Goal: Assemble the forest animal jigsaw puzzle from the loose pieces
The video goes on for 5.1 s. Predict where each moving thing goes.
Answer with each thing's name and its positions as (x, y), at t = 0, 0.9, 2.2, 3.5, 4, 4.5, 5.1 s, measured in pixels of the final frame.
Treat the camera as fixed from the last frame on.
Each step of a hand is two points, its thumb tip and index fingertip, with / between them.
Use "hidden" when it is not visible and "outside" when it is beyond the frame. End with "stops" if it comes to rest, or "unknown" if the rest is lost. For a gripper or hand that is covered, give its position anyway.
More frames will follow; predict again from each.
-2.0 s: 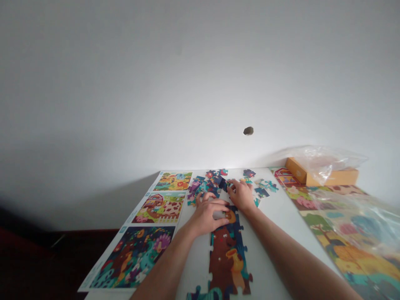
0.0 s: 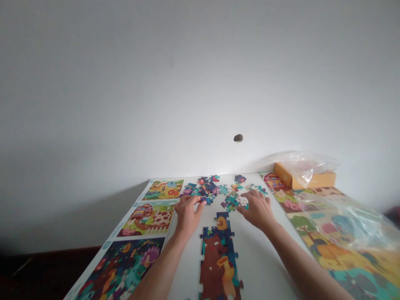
dark blue puzzle piece with green spots: (207, 200) (209, 201) (214, 210) (213, 211) (213, 215) (207, 214) (213, 216)
left hand: (203, 202)/(202, 202) (205, 203)/(204, 203) (211, 207)/(215, 200) (212, 209)/(212, 206) (210, 210)/(211, 206) (206, 207)/(210, 204) (212, 209)/(210, 205)
right hand: (240, 206)/(242, 196) (230, 205)/(230, 201) (223, 207)/(221, 202) (223, 207)/(221, 211) (223, 207)/(220, 211) (224, 208)/(220, 209) (220, 214)/(220, 220)

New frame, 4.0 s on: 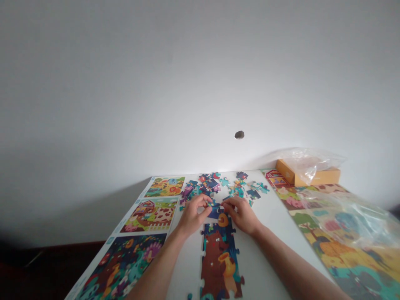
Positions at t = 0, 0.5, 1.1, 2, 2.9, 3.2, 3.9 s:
left hand: (211, 207)/(212, 203) (207, 204)/(211, 201) (213, 206)/(211, 202) (213, 208)/(214, 207) (213, 211)/(214, 210) (214, 219)/(216, 214) (214, 212)/(217, 209)
right hand: (224, 204)/(221, 208) (225, 205)/(221, 206) (221, 211)/(221, 217) (223, 215)/(223, 217) (226, 212)/(224, 214) (229, 211)/(225, 213) (241, 203)/(234, 203)

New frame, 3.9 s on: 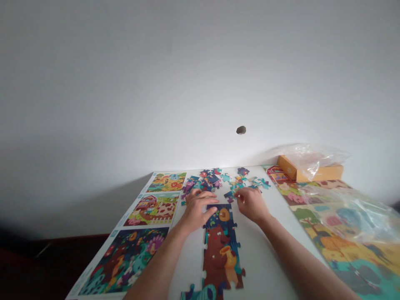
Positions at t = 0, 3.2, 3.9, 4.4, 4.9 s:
left hand: (215, 207)/(218, 204) (203, 198)/(205, 189) (202, 198)/(202, 187) (202, 198)/(202, 188) (207, 199)/(206, 184)

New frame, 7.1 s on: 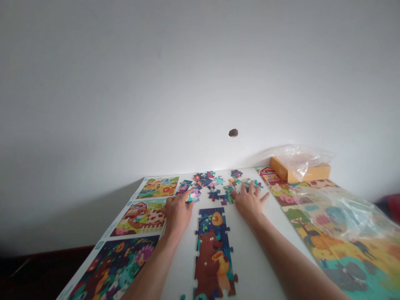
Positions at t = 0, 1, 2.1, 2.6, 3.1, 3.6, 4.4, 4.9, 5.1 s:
teal and navy puzzle piece: hidden hidden (213, 195) (208, 201) (209, 197) (208, 201) (197, 196) stops
left hand: (191, 203)/(192, 191) (187, 201)/(185, 192) (188, 200)/(186, 187) (203, 200)/(203, 193) (202, 199)/(202, 192) (201, 199)/(203, 195) (195, 204)/(198, 203) (196, 203)/(194, 194) (190, 200)/(188, 190)
right hand: (233, 190)/(239, 184) (214, 208)/(211, 198) (217, 201)/(215, 194) (212, 208)/(209, 191) (212, 209)/(214, 201) (214, 207)/(212, 192) (223, 197)/(225, 188) (223, 199)/(227, 189) (223, 198)/(228, 189)

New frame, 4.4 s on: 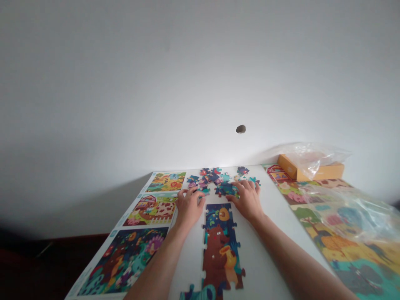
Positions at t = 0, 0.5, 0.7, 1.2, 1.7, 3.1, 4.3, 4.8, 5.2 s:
left hand: (202, 199)/(204, 197) (202, 198)/(201, 189) (197, 194)/(195, 185) (193, 196)/(191, 188) (193, 196)/(191, 186) (203, 199)/(207, 197) (203, 200)/(207, 196) (213, 212)/(217, 205) (215, 211)/(219, 205)
right hand: (229, 193)/(232, 184) (229, 195)/(233, 186) (230, 194)/(234, 185) (232, 192)/(236, 184) (232, 192)/(236, 181) (229, 195)/(225, 192) (235, 198)/(231, 188) (234, 190)/(232, 187) (242, 183)/(240, 184)

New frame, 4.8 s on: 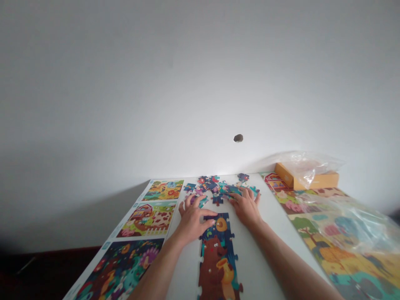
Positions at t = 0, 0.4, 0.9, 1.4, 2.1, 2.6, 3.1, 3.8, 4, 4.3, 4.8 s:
navy and red puzzle piece: hidden hidden hidden hidden (203, 181) (203, 181) (202, 181) (200, 181) (202, 181) (207, 181) (211, 191)
left hand: (211, 222)/(215, 214) (213, 221)/(217, 214) (209, 210)/(211, 207) (209, 211)/(211, 208) (207, 210)/(212, 208) (206, 210)/(211, 207) (205, 210)/(211, 207) (205, 211)/(212, 208) (205, 211)/(211, 208) (205, 211)/(212, 208) (210, 210)/(206, 190)
right hand: (232, 199)/(230, 195) (240, 192)/(238, 193) (223, 207)/(219, 203) (224, 205)/(221, 203) (230, 200)/(226, 198) (209, 193)/(206, 190) (199, 187)/(203, 180) (197, 185)/(203, 181) (200, 184)/(205, 180) (205, 183)/(211, 180) (216, 186)/(217, 187)

